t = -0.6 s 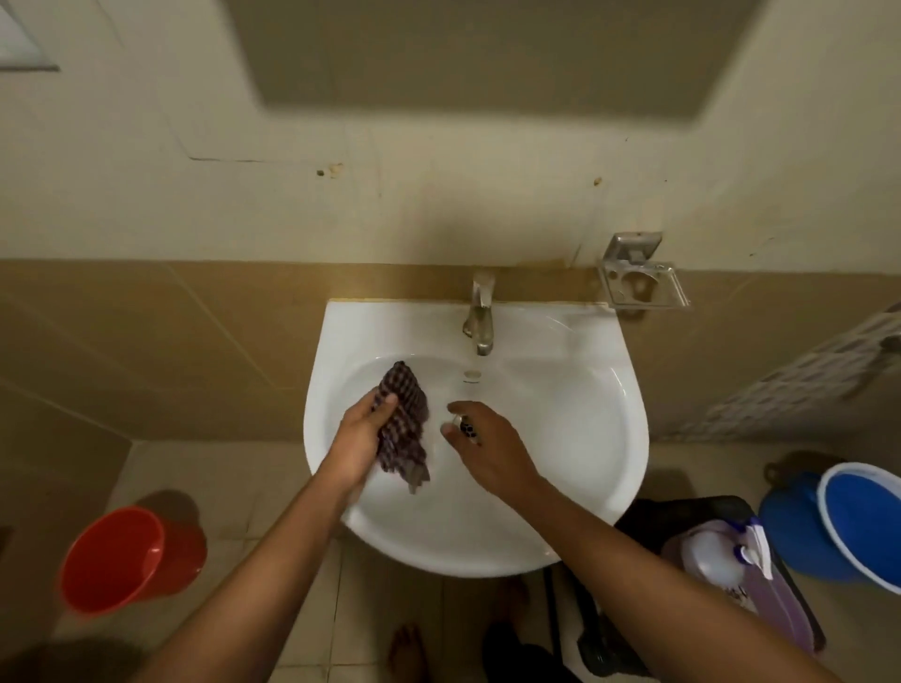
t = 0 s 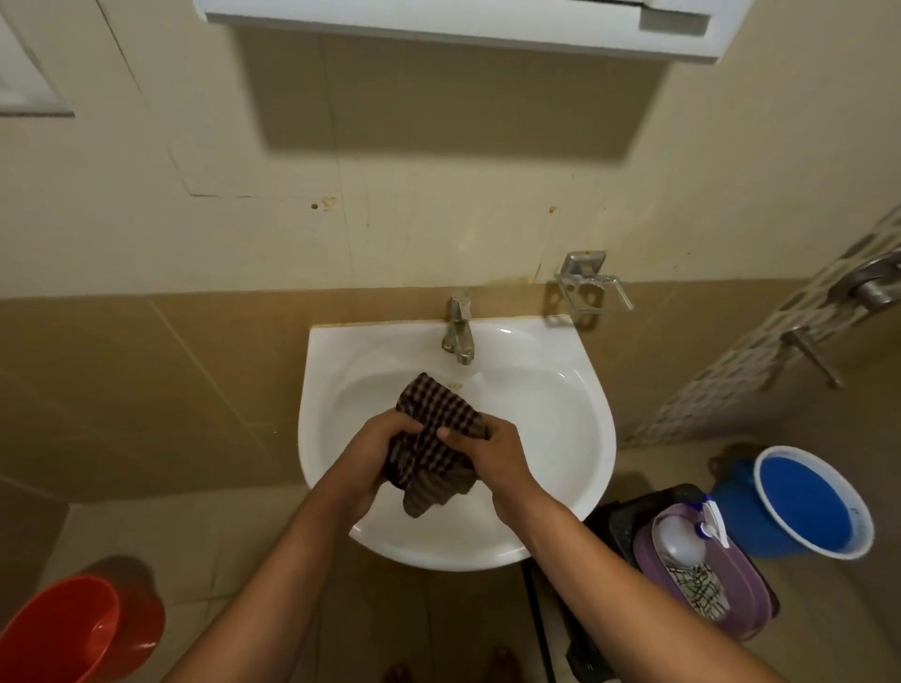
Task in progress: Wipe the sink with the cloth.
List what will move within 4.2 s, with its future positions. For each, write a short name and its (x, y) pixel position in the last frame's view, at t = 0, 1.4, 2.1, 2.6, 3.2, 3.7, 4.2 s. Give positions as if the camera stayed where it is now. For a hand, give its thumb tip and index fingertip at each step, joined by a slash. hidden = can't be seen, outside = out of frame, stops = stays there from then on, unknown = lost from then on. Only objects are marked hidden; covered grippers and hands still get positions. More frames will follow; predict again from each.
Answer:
dark checkered cloth: (432, 442) (776, 475) (809, 567) (750, 610) (722, 587) stops
left hand: (418, 422)/(435, 415) (780, 463)/(794, 453) (823, 535)/(815, 538) (755, 587)/(753, 586) (698, 572)/(700, 572) (707, 581)/(708, 583) (703, 606)/(708, 595)
right hand: (438, 430)/(441, 426) (817, 486)/(832, 484) (834, 569)/(816, 551) (759, 617)/(766, 616) (745, 597)/(745, 599) (734, 597)/(740, 587) (710, 608)/(712, 602)

